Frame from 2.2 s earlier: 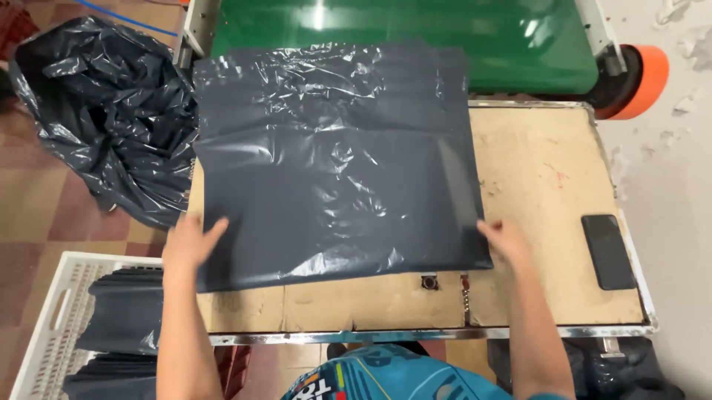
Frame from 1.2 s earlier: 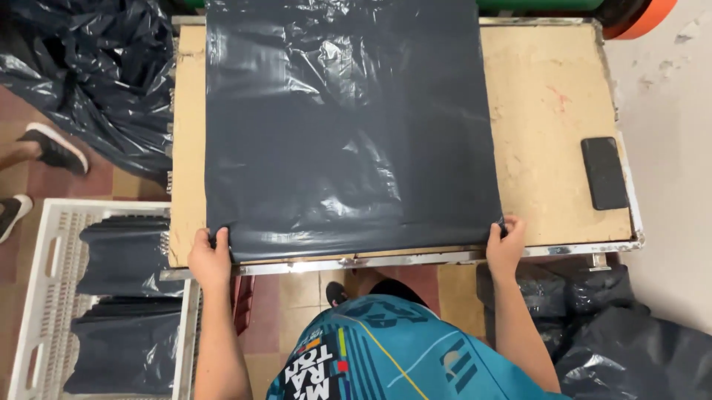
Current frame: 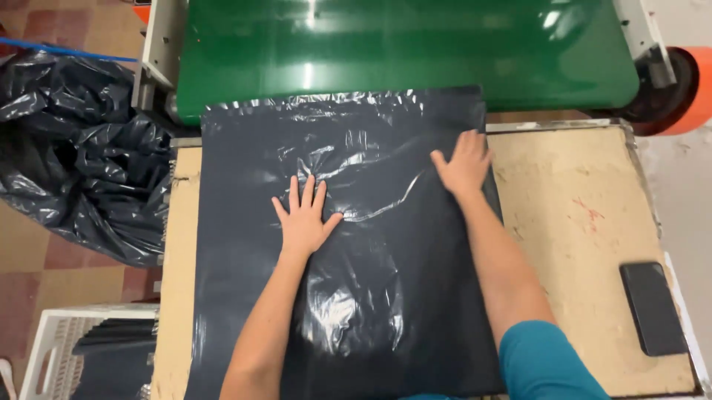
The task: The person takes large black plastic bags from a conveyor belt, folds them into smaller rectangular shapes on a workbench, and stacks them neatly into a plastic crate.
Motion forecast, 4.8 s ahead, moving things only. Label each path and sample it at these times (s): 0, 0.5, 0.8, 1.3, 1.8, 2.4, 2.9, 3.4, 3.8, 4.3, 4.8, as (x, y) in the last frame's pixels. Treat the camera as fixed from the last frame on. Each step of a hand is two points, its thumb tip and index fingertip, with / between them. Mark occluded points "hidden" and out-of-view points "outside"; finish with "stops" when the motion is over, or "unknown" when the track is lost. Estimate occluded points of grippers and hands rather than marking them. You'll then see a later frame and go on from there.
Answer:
bundle of flat black plastic bags: (345, 239) (346, 235) (349, 268) (350, 282) (348, 286) (354, 280) (345, 324) (348, 315) (353, 312) (357, 314) (361, 312)
left hand: (341, 213)/(323, 183) (351, 207)/(348, 177) (304, 209)/(291, 201) (219, 237)/(217, 225) (286, 211)/(272, 187) (236, 201)/(234, 189) (197, 330)/(196, 325) (244, 387)/(237, 374) (326, 360)/(307, 321) (337, 349)/(323, 308) (322, 292)/(300, 254)
right hand: (431, 152)/(462, 131) (458, 125)/(481, 104) (473, 200)/(474, 199) (490, 220)/(482, 220) (394, 210)/(395, 189) (453, 184)/(450, 174) (511, 295)/(503, 293) (485, 359)/(480, 351) (394, 343)/(403, 305) (382, 331)/(391, 293) (401, 279)/(418, 246)

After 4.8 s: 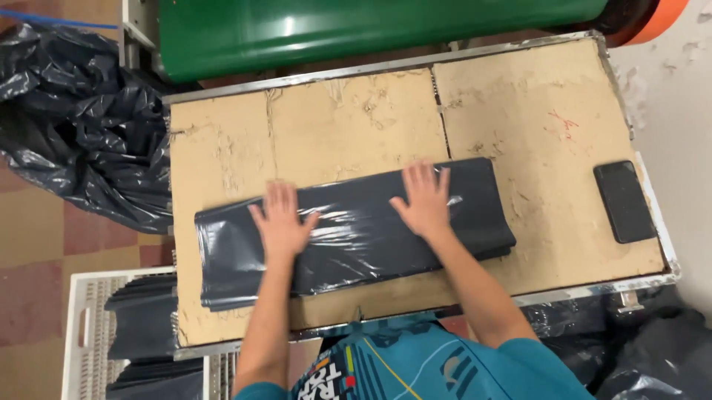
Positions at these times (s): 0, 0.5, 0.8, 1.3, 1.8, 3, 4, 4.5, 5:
bundle of flat black plastic bags: (356, 231) (353, 229) (354, 247) (405, 231) (408, 230) (386, 267) outside outside outside
left hand: (319, 218)/(294, 185) (279, 295)/(278, 280) (305, 327)/(296, 322) (324, 221)/(334, 233) (344, 233)/(333, 241) (340, 322)/(336, 306) outside outside (124, 382)/outside
right hand: (390, 199)/(403, 167) (325, 287)/(314, 255) (319, 330)/(311, 300) (409, 284)/(391, 283) (410, 282)/(407, 285) (432, 209)/(428, 184) (155, 379)/(156, 370) (163, 399)/outside outside

